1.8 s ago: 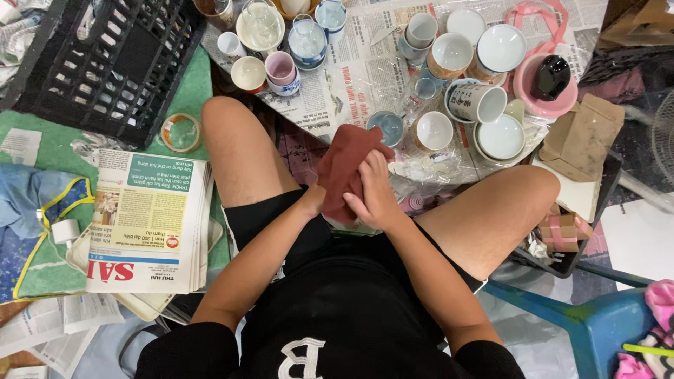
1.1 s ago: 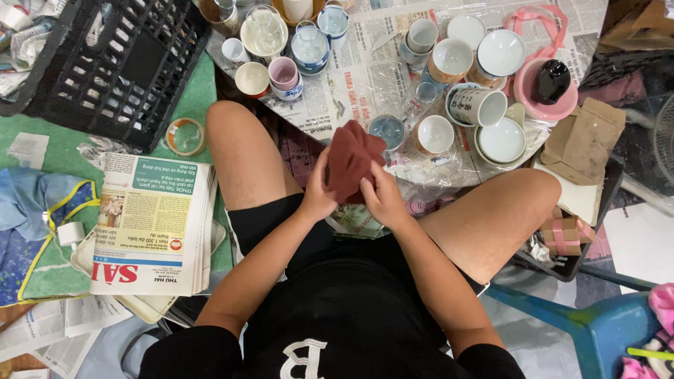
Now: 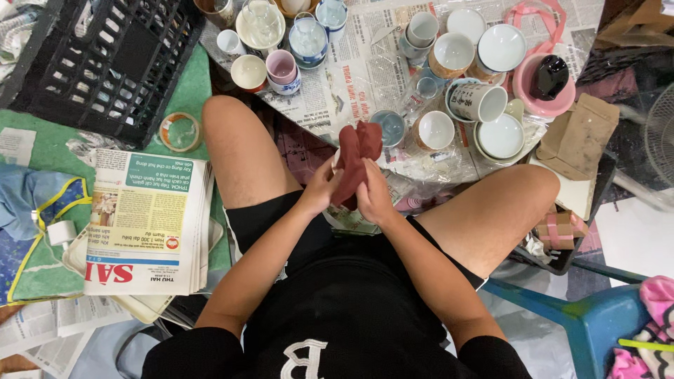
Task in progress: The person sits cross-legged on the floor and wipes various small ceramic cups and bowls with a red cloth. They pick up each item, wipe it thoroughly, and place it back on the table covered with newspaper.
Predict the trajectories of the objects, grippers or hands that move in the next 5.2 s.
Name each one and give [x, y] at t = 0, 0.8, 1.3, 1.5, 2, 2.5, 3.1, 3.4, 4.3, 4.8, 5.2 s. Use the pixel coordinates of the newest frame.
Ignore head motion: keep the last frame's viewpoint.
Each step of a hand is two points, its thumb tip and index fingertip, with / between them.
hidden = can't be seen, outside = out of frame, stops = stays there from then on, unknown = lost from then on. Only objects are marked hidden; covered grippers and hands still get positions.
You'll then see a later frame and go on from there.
red cloth: [356, 156] [359, 168] [353, 167] [355, 166] [337, 154] [351, 153] [356, 157] [354, 158] [371, 159] [366, 165] [366, 164]
white bowl with turquoise center: [337, 163] [343, 185] [335, 185] [332, 183] hidden hidden hidden hidden [348, 176] stops
left hand: [344, 169]/[347, 155] [359, 191]/[350, 143] [357, 194]/[345, 152] [351, 187]/[344, 171] [344, 164]/[354, 151] [347, 177]/[348, 162] [348, 176]/[346, 150] [336, 165]/[348, 157] [353, 182]/[350, 147] [357, 190]/[351, 150] [362, 186]/[353, 145]
right hand: [361, 181]/[353, 165] [375, 165]/[361, 160] [374, 173]/[363, 163] [368, 182]/[361, 163] [346, 193]/[351, 178] [364, 172]/[356, 161] [375, 174]/[367, 158] [367, 181]/[359, 165] [387, 165]/[376, 154] [376, 170]/[364, 167] [381, 168]/[370, 161]

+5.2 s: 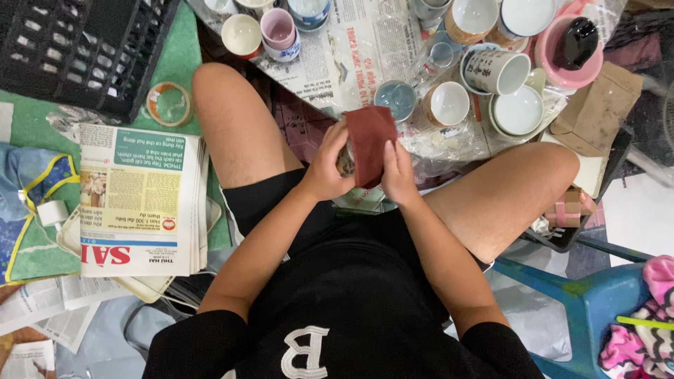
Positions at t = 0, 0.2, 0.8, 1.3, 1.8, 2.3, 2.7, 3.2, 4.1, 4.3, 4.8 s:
red cloth: [371, 141] [361, 144] [358, 151] [413, 131] [384, 152] [376, 155] [382, 156] [397, 146] [369, 133] [365, 133] [372, 134]
white bowl with turquoise center: [348, 158] [346, 159] [343, 162] [343, 114] [334, 58] [329, 39] stops
small clear glass: hidden hidden hidden hidden hidden hidden hidden [389, 75] [348, 129] [339, 141] [347, 141]
left hand: [366, 166]/[357, 121] [352, 148]/[353, 120] [347, 139]/[355, 141] [329, 89]/[338, 98] [347, 71]/[337, 63] [339, 69]/[335, 61] [389, 87]/[387, 61] [403, 89]/[404, 57] [366, 148]/[368, 116] [366, 146]/[361, 118] [345, 131]/[356, 120]
right hand: [387, 146]/[374, 137] [375, 153]/[366, 145] [374, 145]/[367, 137] [453, 130]/[437, 119] [426, 140]/[410, 144] [409, 142]/[403, 161] [416, 137]/[394, 133] [440, 127]/[416, 115] [369, 162]/[380, 126] [363, 161]/[370, 130] [378, 150]/[384, 132]

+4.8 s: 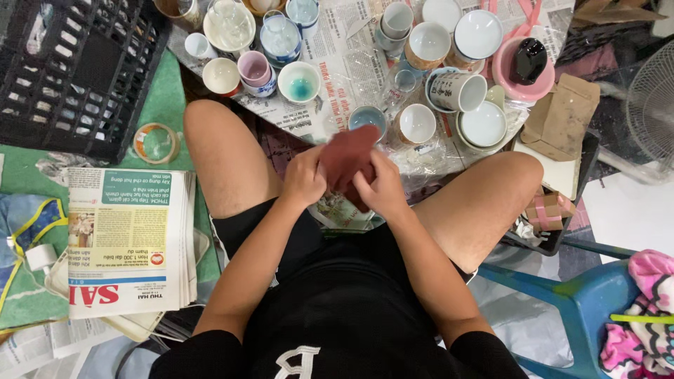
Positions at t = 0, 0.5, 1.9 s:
red cloth: [349, 161] [359, 168] [380, 160]
small clear glass: [326, 168] [334, 167] [342, 167]
left hand: [323, 160]/[332, 148] [337, 163]/[340, 160] [340, 173]/[347, 165]
right hand: [355, 175]/[360, 158] [372, 164]/[375, 141] [384, 165]/[381, 152]

